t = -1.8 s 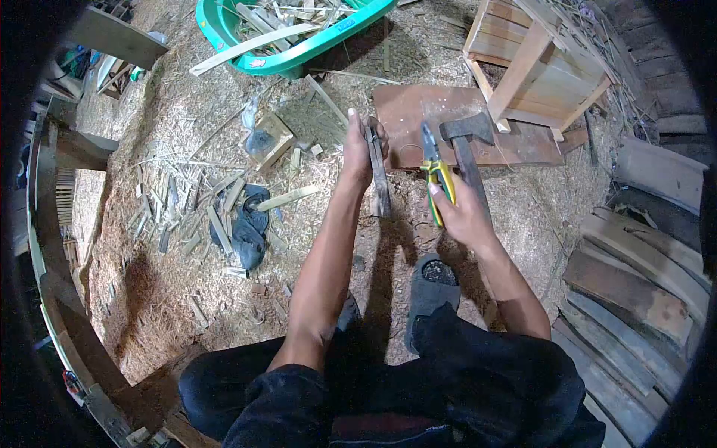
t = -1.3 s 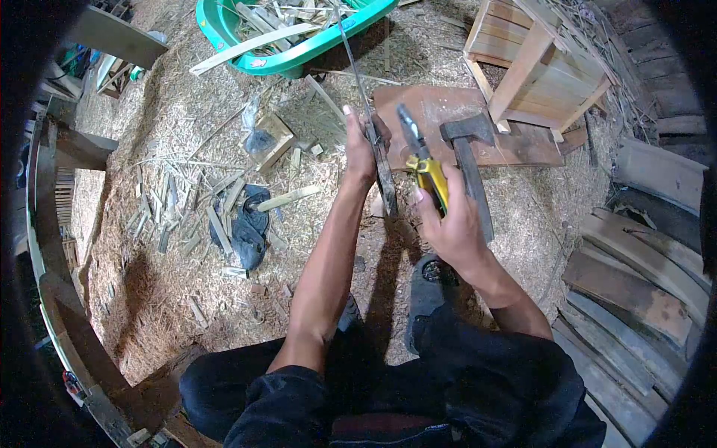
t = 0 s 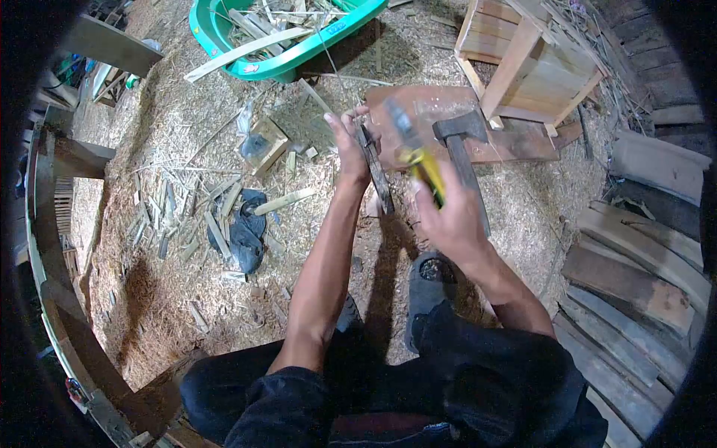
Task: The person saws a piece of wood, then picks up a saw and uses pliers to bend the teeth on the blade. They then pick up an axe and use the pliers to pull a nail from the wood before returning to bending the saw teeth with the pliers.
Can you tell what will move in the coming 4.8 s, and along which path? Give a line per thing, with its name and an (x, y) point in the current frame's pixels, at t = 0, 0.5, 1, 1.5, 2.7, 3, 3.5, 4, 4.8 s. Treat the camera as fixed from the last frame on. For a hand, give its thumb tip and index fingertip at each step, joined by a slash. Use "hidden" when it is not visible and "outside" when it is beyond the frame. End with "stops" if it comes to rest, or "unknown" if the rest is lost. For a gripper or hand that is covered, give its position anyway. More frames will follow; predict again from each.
hand saw with wooden handle: (360, 128) (369, 131) (370, 135) (381, 134) (435, 145) (428, 141) (409, 131) (414, 139) (359, 129)
yellow and green pliers: (416, 155) (435, 155) (427, 162) (435, 143) (457, 174) (457, 174) (457, 174) (457, 174) (424, 162)
left hand: (323, 108)/(369, 105) (332, 113)/(373, 111) (330, 118)/(361, 116) (378, 116)/(398, 139) (395, 105)/(436, 165) (404, 105)/(438, 157) (396, 98)/(422, 124) (405, 106)/(423, 136) (356, 113)/(369, 133)
right hand: (423, 185)/(428, 159) (426, 187)/(432, 164) (430, 182)/(437, 164) (440, 157)/(450, 142) (452, 79)/(431, 108) (448, 87)/(435, 102) (425, 155)/(424, 138) (428, 158)/(420, 150) (417, 163)/(423, 151)

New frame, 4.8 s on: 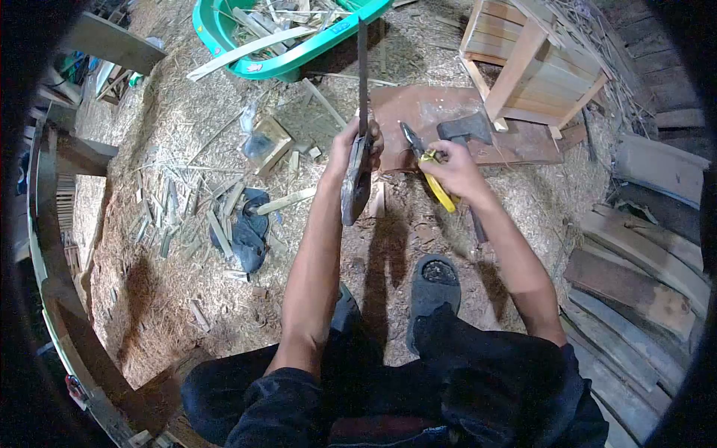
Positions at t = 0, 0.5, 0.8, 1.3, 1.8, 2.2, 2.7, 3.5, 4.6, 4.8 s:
hand saw with wooden handle: (363, 130) (360, 124) (375, 124) (395, 136) (398, 147) (400, 150) (392, 138) (415, 168) (409, 143) (341, 129)
yellow and green pliers: (428, 164) (409, 176) (410, 198) (441, 191) (446, 189) (445, 191) (438, 199) (457, 208) (450, 193) (476, 185)
left hand: (360, 114)/(373, 133) (356, 105)/(371, 127) (374, 98)/(386, 129) (397, 107)/(403, 152) (409, 120)/(411, 147) (415, 116)/(404, 159) (397, 118)/(396, 150) (434, 137)/(433, 174) (408, 107)/(404, 145) (342, 102)/(354, 135)
right hand: (421, 164)/(427, 152) (426, 186)/(417, 182) (430, 198)/(410, 193) (463, 184)/(432, 181) (462, 186)/(447, 195) (451, 202)/(449, 201) (449, 201)/(439, 206) (465, 212)/(453, 233) (446, 206)/(454, 206) (465, 202)/(472, 205)

